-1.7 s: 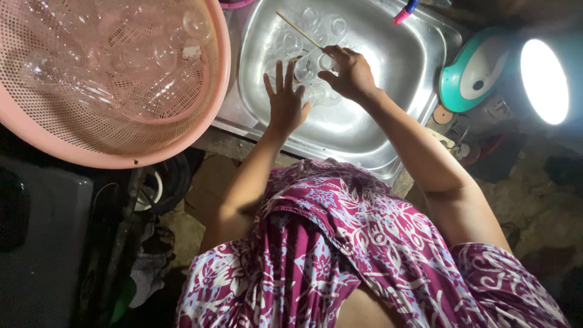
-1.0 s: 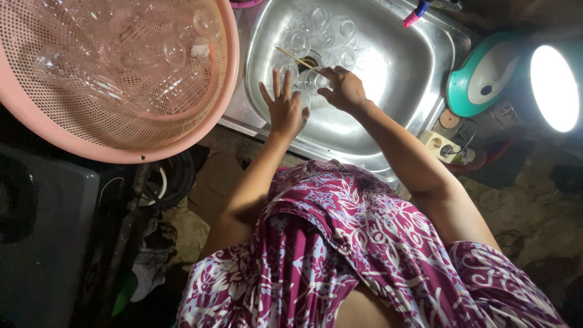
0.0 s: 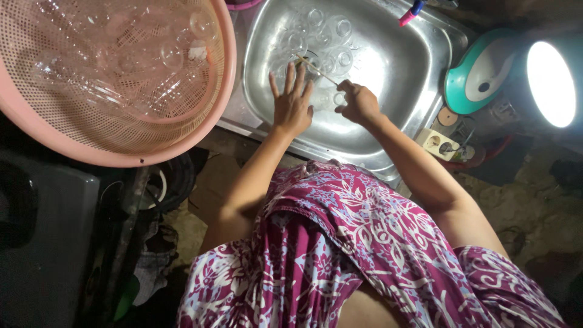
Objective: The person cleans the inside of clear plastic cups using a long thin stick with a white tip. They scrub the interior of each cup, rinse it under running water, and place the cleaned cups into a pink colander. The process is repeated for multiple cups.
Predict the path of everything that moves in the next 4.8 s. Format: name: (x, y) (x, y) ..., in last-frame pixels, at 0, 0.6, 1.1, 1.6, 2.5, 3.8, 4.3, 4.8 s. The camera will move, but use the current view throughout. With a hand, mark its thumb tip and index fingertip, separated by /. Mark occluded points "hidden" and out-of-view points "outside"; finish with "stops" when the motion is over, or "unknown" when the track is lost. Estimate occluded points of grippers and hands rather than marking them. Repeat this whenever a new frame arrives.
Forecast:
long thin wooden stick: (321, 73) (332, 78) (334, 77) (298, 53) (297, 100) (341, 75) (383, 37) (359, 7)
clear plastic cup: hidden hidden hidden hidden (343, 96) (351, 92) (376, 64) (366, 34)
left hand: (305, 106)/(309, 84) (316, 108)/(316, 80) (323, 105)/(328, 94) (303, 109)/(304, 104) (296, 115)/(296, 114) (337, 93)/(337, 89) (348, 72)/(353, 58) (348, 63)/(349, 61)
right hand: (336, 110)/(340, 88) (340, 109)/(345, 91) (349, 105)/(346, 86) (320, 68)/(320, 60) (323, 111)/(324, 109) (348, 104)/(358, 86) (381, 70)/(396, 56) (366, 40)/(375, 24)

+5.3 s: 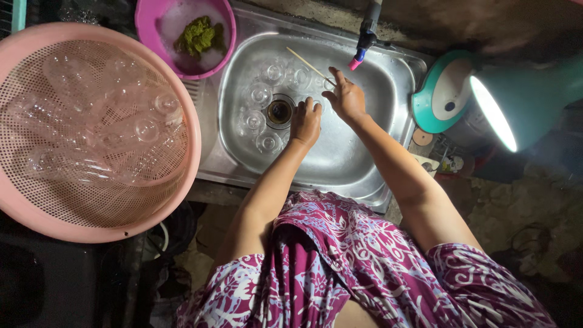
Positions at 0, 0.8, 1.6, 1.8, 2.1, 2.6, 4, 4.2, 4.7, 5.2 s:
long thin wooden stick: (311, 67) (330, 81) (294, 123) (262, 119) (198, 122) (194, 104) (185, 176) hidden hidden hidden
small white cleaning wad: hidden (321, 128) (306, 168) (272, 170) (224, 173) (219, 156) (204, 193) (204, 193) hidden hidden
clear plastic cup: (311, 104) (307, 133) (288, 149) (252, 154) (187, 133) (171, 123) hidden hidden hidden hidden
left hand: (316, 115)/(317, 110) (311, 137)/(314, 133) (299, 158)/(298, 149) (251, 150)/(246, 146) (198, 134)/(193, 130) (200, 126)/(197, 124) (184, 209)/(155, 204) (215, 221)/(169, 223) (237, 278)/(189, 288) outside
right hand: (323, 94)/(331, 68) (318, 140)/(321, 124) (304, 172)/(306, 153) (277, 167)/(282, 160) (234, 167)/(232, 165) (231, 154)/(229, 148) (209, 173)/(208, 164) (226, 205)/(206, 177) (240, 282)/(214, 253) outside

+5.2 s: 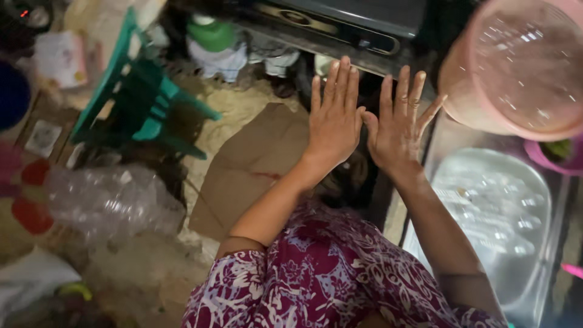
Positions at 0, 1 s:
left hand: (362, 109)/(351, 68) (30, 160)/outside
right hand: (363, 111)/(389, 77) (40, 162)/(10, 118)

